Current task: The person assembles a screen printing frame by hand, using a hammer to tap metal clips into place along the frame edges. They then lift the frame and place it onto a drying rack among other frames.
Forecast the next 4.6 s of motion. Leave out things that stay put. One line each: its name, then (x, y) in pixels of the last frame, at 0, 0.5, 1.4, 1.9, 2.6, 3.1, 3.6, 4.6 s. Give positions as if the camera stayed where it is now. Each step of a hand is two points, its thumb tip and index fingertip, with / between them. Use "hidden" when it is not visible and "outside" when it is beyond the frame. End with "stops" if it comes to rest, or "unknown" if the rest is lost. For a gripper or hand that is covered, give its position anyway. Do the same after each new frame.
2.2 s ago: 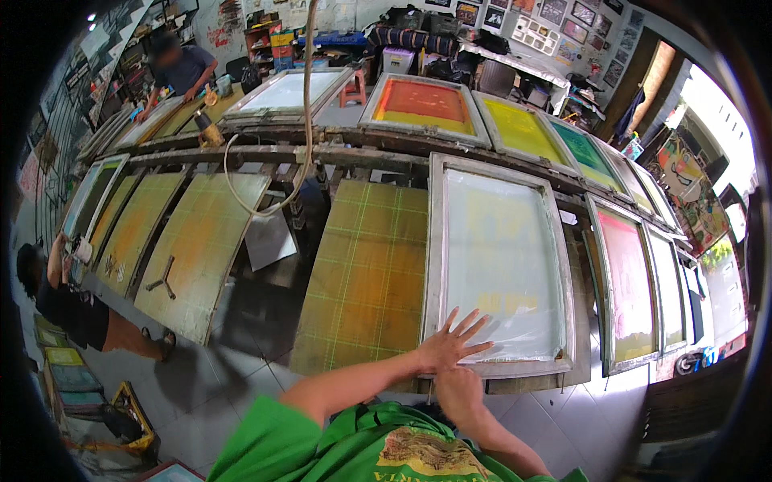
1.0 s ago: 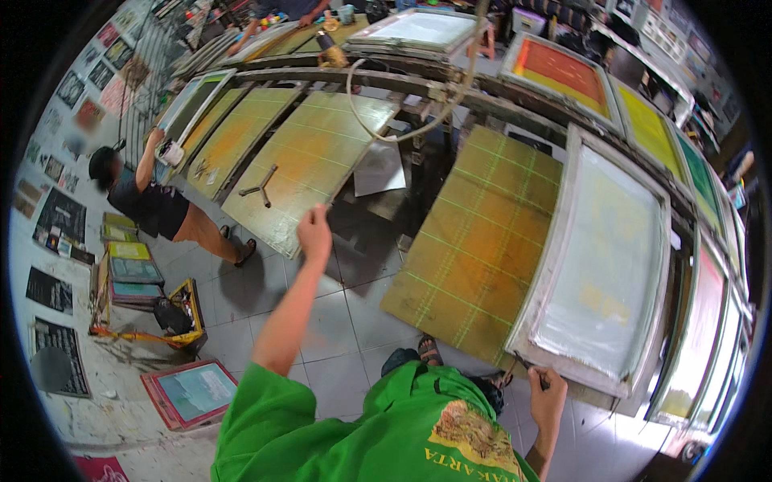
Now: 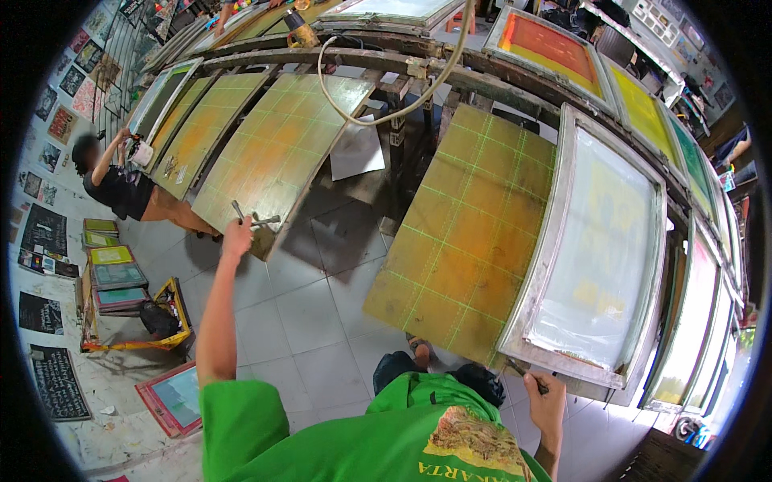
Y-shaped metal socket wrench: (249, 223) (381, 361) (463, 404) (459, 327) (461, 327) (461, 327) (461, 327) (456, 320)
small dark metal spanner: (526, 375) (543, 374) (564, 367) (569, 363) (563, 364) (545, 362) (546, 377) (531, 365)
left hand: (252, 213)/(251, 228) (363, 328)/(366, 349) (450, 383)/(447, 374) (454, 310)/(433, 309) (378, 423)/(383, 417) (458, 411)/(442, 405) (405, 393)/(391, 392) (465, 324)/(456, 309)
right hand: (528, 379)/(528, 377) (541, 379)/(541, 372) (565, 373)/(564, 369) (573, 369)/(573, 366) (567, 367)/(569, 365) (551, 366)/(552, 364) (549, 381)/(549, 377) (533, 370)/(534, 362)

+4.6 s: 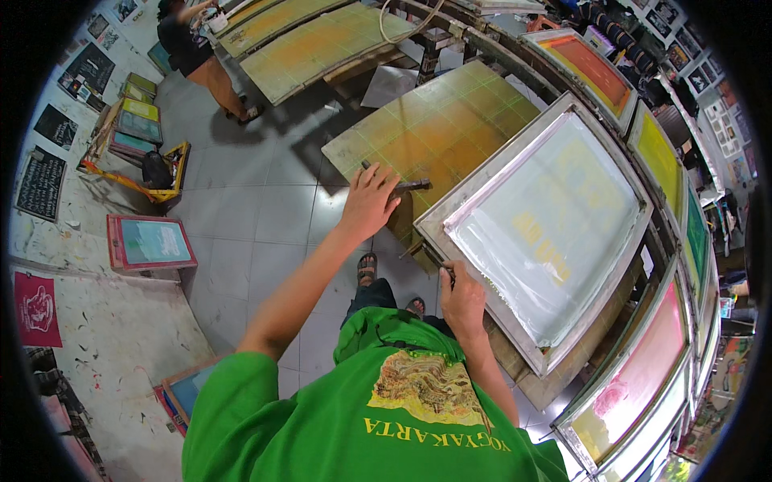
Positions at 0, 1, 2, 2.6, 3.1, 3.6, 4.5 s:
Y-shaped metal socket wrench: (388, 187) (388, 278) (380, 259) (376, 259) (374, 263) (378, 265) (345, 295)
small dark metal spanner: (443, 266) (441, 260) hidden hidden hidden hidden (395, 184)
left hand: (395, 197)/(392, 177) (392, 269)/(387, 289) (390, 263)/(380, 282) (393, 262)/(388, 271) (388, 269)/(380, 268) (394, 266)/(385, 271) (332, 261)/(353, 273)
right hand: (442, 272)/(447, 266) (444, 267)/(449, 263) (429, 263)/(433, 256) (405, 232)/(408, 223) (387, 195)/(394, 197) (385, 184)/(388, 187) (400, 178)/(400, 189)

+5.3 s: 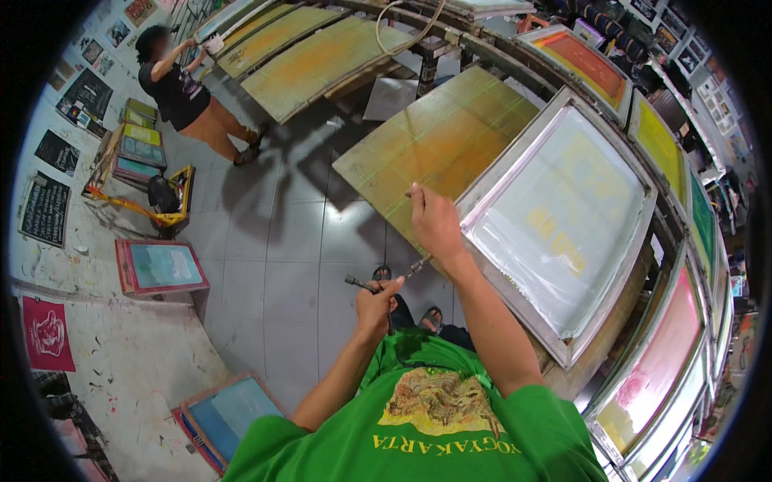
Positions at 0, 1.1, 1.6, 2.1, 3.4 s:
Y-shaped metal socket wrench: (381, 289) (382, 279) (388, 284) (395, 287) (347, 301)
small dark metal spanner: (410, 194) (406, 205) (404, 198) (416, 199) (439, 199)
left hand: (400, 279)/(387, 286) (408, 274)/(386, 274) (412, 277)/(388, 276) (412, 274)/(398, 280) (355, 296)/(343, 295)
right hand: (414, 187)/(415, 200) (415, 194)/(406, 206) (409, 183)/(404, 205) (427, 181)/(413, 204) (455, 185)/(428, 206)

